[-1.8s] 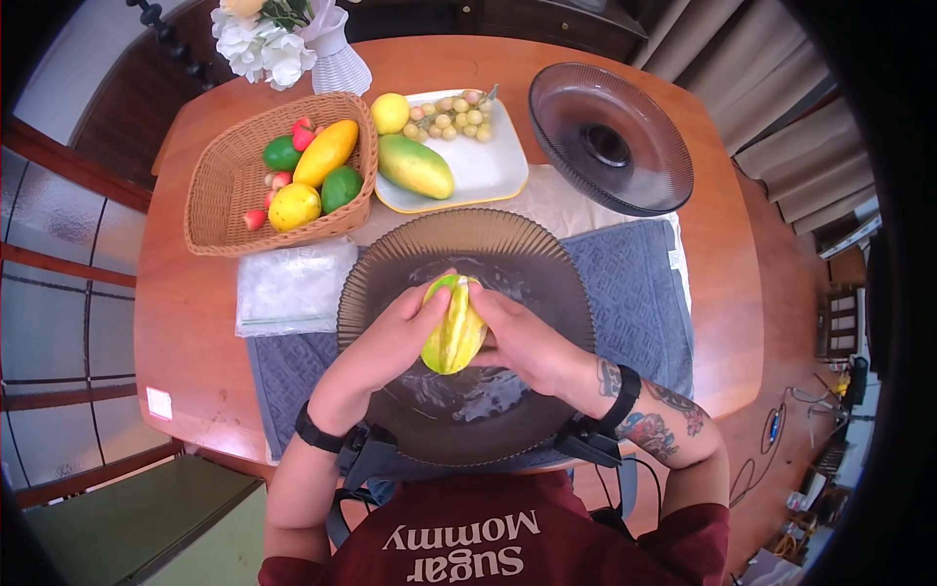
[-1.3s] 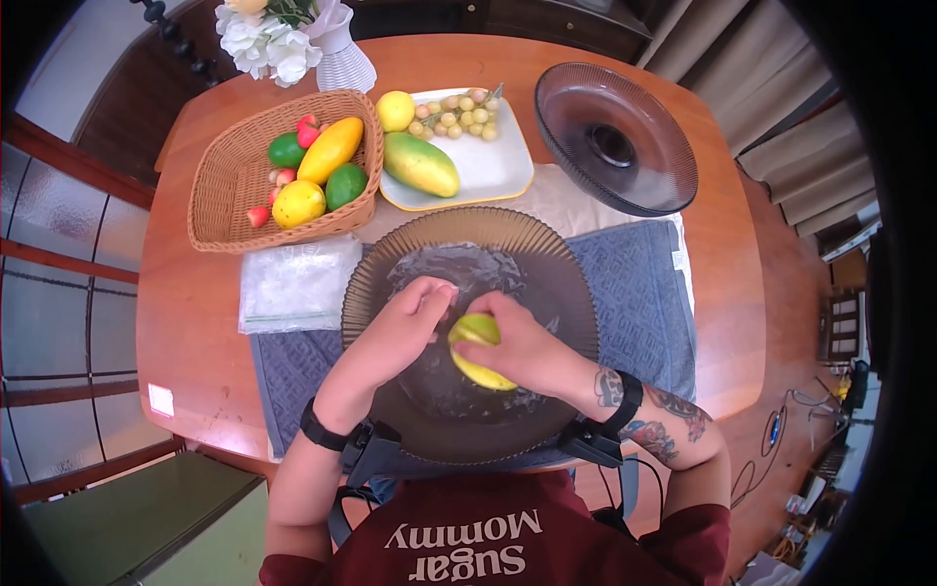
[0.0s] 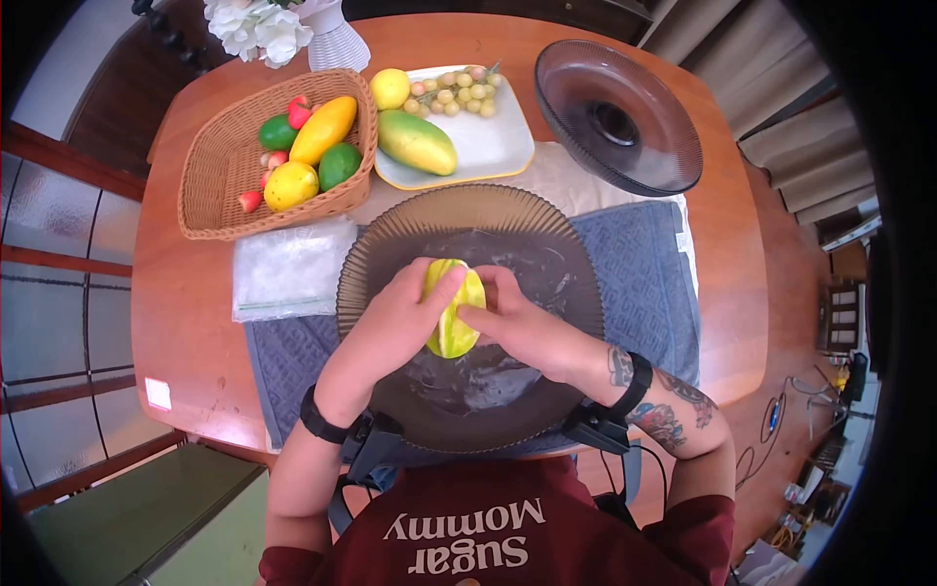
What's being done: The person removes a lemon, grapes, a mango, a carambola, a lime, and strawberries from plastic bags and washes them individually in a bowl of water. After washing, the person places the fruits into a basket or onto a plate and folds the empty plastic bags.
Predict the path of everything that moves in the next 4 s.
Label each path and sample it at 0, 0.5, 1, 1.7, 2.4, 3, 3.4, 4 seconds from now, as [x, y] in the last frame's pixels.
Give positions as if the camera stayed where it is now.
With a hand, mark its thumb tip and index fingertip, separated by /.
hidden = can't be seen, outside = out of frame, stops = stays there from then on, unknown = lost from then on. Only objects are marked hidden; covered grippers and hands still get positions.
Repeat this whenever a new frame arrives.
yellow-green carambola: [454, 308] [463, 311] [481, 290] [518, 300] [437, 98] [499, 134] stops
large spotted yellow lemon: [291, 186] [291, 186] [291, 186] [291, 186] [291, 186] [291, 186] [291, 183] [425, 289]
left hand: [457, 275]/[442, 274] [460, 287]/[431, 296] [439, 262]/[449, 260] [412, 312]/[425, 292] [455, 352]/[469, 336] [294, 242]/[308, 229] [296, 190]/[276, 160] [432, 322]/[398, 245]
right hand: [465, 295]/[469, 277] [479, 287]/[462, 283] [504, 254]/[483, 257] [535, 299]/[544, 247] [437, 98]/[448, 83] [488, 163]/[471, 170] [540, 250]/[516, 254] [510, 313]/[501, 269]

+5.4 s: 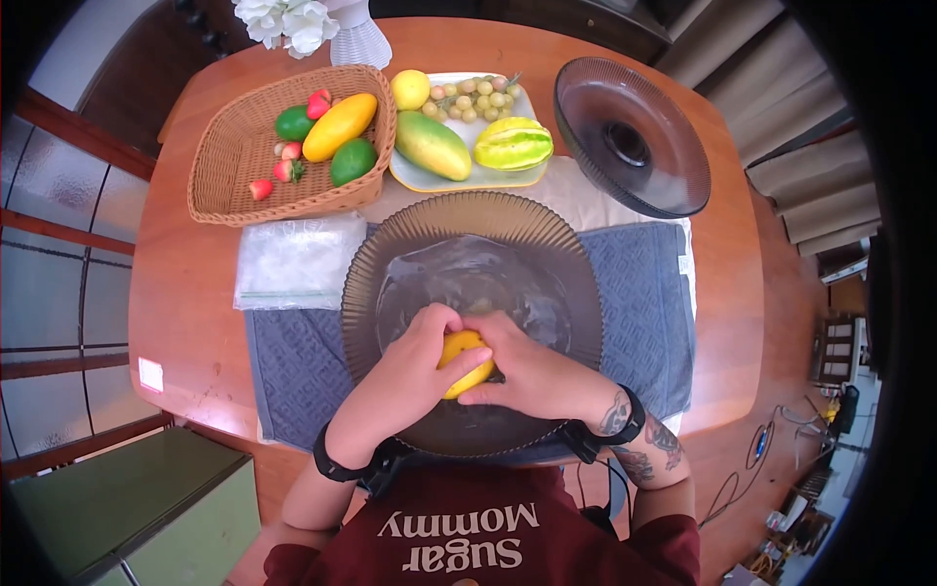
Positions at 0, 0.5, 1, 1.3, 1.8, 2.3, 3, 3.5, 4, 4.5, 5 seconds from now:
large spotted yellow lemon: [466, 362] [470, 338] [465, 333] [455, 323] [479, 320] [458, 337] [453, 330] [459, 325] [482, 317] [458, 329] [459, 321]
left hand: [482, 356]/[455, 324] [472, 348]/[449, 307] [476, 347]/[453, 297] [464, 344]/[443, 291] [458, 328]/[445, 301] [469, 334]/[434, 322] [457, 327]/[431, 299] [467, 347]/[441, 291] [447, 296]/[451, 267] [452, 299]/[467, 295] [456, 283]/[474, 283]
right hand: [471, 390]/[464, 317] [468, 376]/[494, 318] [479, 372]/[493, 363] [503, 343]/[500, 293] [470, 351]/[505, 300] [471, 381]/[497, 335] [471, 368]/[492, 322] [500, 336]/[502, 292] [470, 348]/[510, 300] [476, 353]/[485, 323] [468, 277]/[443, 284]

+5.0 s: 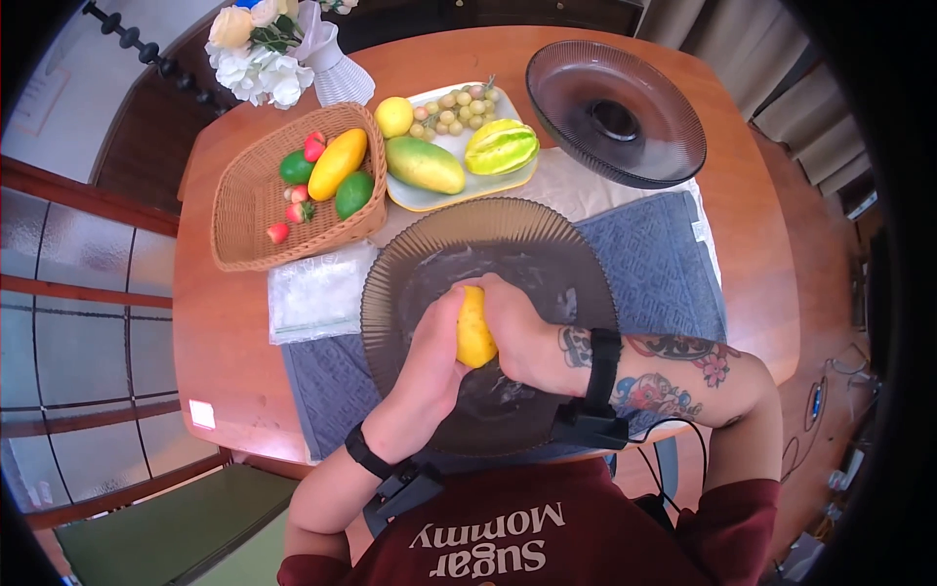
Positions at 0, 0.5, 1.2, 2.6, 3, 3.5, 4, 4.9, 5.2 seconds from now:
large spotted yellow lemon: [474, 327] [487, 342] [500, 348] [489, 316] [487, 360] [493, 330] [497, 305] [464, 320] [454, 315]
left hand: [461, 291]/[482, 288] [464, 303]/[478, 299] [514, 364]/[513, 308] [457, 311]/[470, 307] [488, 333]/[499, 308] [504, 361]/[489, 299] [489, 334]/[472, 305] [470, 306]/[451, 301] [463, 296]/[447, 295]
right hand: [477, 283]/[455, 294] [484, 313]/[479, 320] [507, 304]/[482, 337] [506, 291]/[492, 298] [490, 316]/[470, 345] [524, 303]/[498, 315] [492, 287]/[504, 285] [502, 279]/[486, 279] [463, 269]/[438, 272]

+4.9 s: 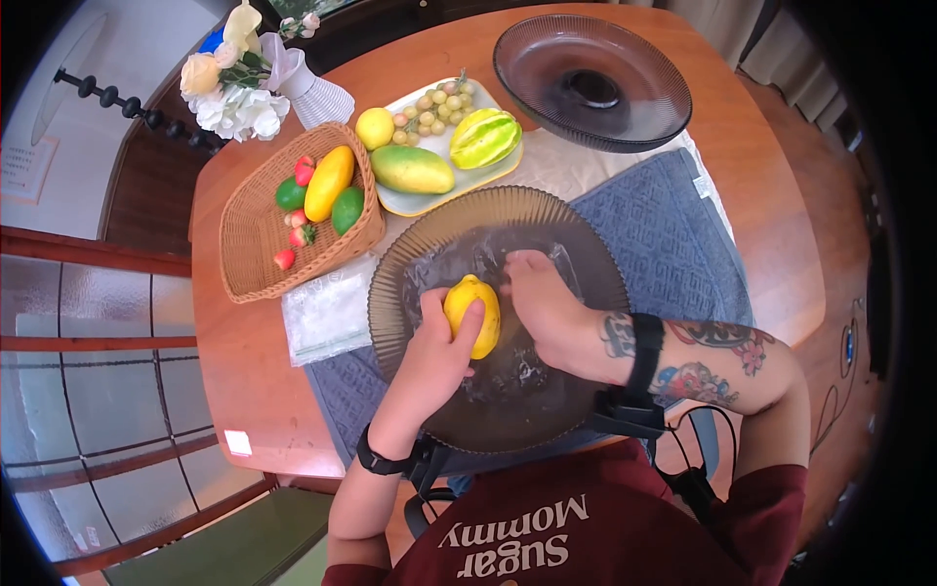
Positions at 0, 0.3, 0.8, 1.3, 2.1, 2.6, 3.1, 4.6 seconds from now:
large spotted yellow lemon: [471, 316] [461, 313] [477, 319] [490, 364] [492, 336] [484, 305] [506, 328] [486, 300]
left hand: [474, 301]/[457, 300] [464, 293]/[452, 294] [453, 292]/[462, 302] [489, 304]/[493, 316] [509, 366]/[479, 303] [489, 335]/[452, 279] [483, 314]/[483, 312] [412, 305]/[425, 285]
right hand: [506, 270]/[491, 272] [464, 265]/[441, 272] [480, 291]/[476, 292] [489, 312]/[467, 342] [474, 291]/[467, 281] [484, 301]/[494, 285] [521, 302]/[513, 323] [494, 327]/[496, 275]

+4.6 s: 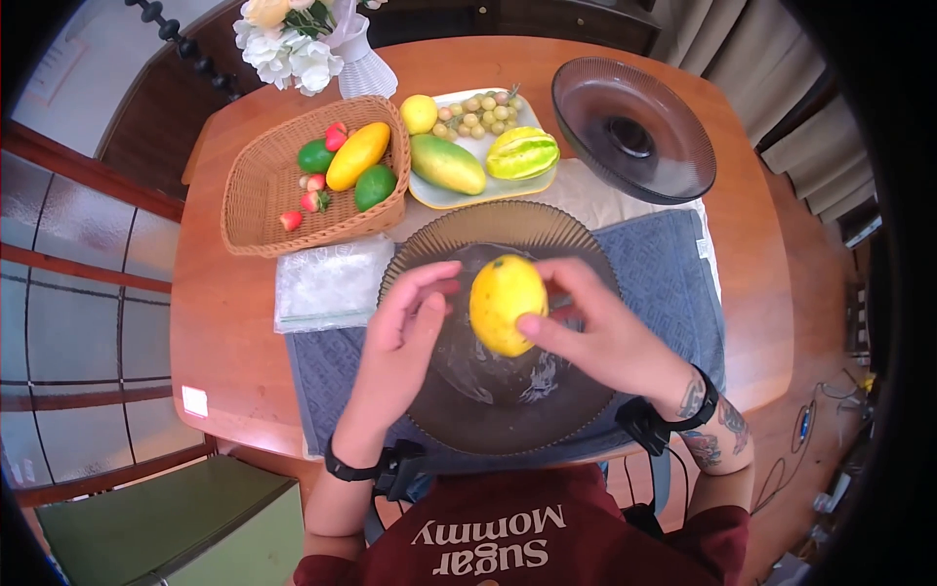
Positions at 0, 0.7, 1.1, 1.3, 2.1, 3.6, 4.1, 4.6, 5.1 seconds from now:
large spotted yellow lemon: [508, 305] [503, 186] [480, 123] [471, 131] [477, 126] stops
orange-yellow mango: [357, 155] [357, 155] [357, 155] [357, 155] [357, 155] [547, 343] [533, 314] [520, 324] [495, 320]
left hand: [442, 293]/[456, 277] [427, 335]/[441, 346] [457, 349]/[464, 354] [461, 348]/[464, 354] [342, 252]/[353, 255] [535, 381]/[516, 381] [489, 302]/[499, 294] [476, 292]/[508, 300] [450, 293]/[485, 293]
right hand: [521, 331]/[523, 284] [513, 213]/[525, 159] [494, 134]/[480, 94] [484, 137]/[467, 102] [486, 129]/[476, 106] [531, 294]/[522, 284] [529, 270]/[515, 270] [510, 259]/[496, 265] [485, 326]/[490, 284]

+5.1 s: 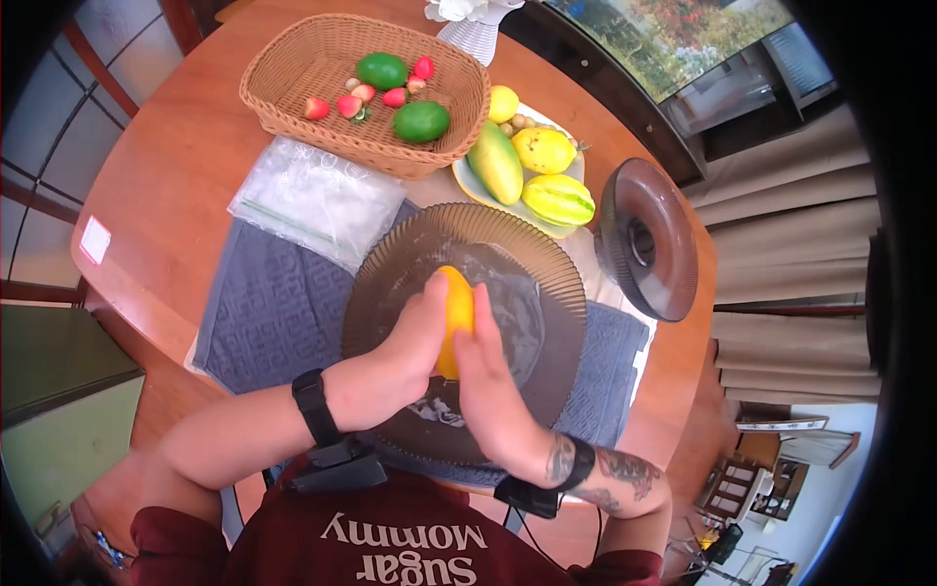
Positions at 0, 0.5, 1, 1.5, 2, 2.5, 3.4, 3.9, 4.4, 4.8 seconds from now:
orange-yellow mango: [452, 322] [495, 319] [477, 312] [461, 334] [453, 335] [464, 364] [483, 341] [456, 314] [479, 303] [475, 309]
left hand: [440, 277]/[463, 294] [456, 306]/[462, 280] [467, 288]/[477, 290] [473, 296]/[472, 303] [454, 288]/[477, 299] [459, 293]/[465, 278] [493, 307]/[475, 296] [468, 283]/[444, 280] [477, 283]/[459, 285] [492, 316]/[471, 277]
right hand: [472, 328]/[483, 291] [489, 318]/[507, 289] [512, 300]/[466, 316] [501, 295]/[484, 290] [456, 336]/[479, 291] [459, 351]/[458, 348] [511, 332]/[470, 339] [467, 362]/[497, 309] [521, 307]/[463, 350] [490, 343]/[503, 299]

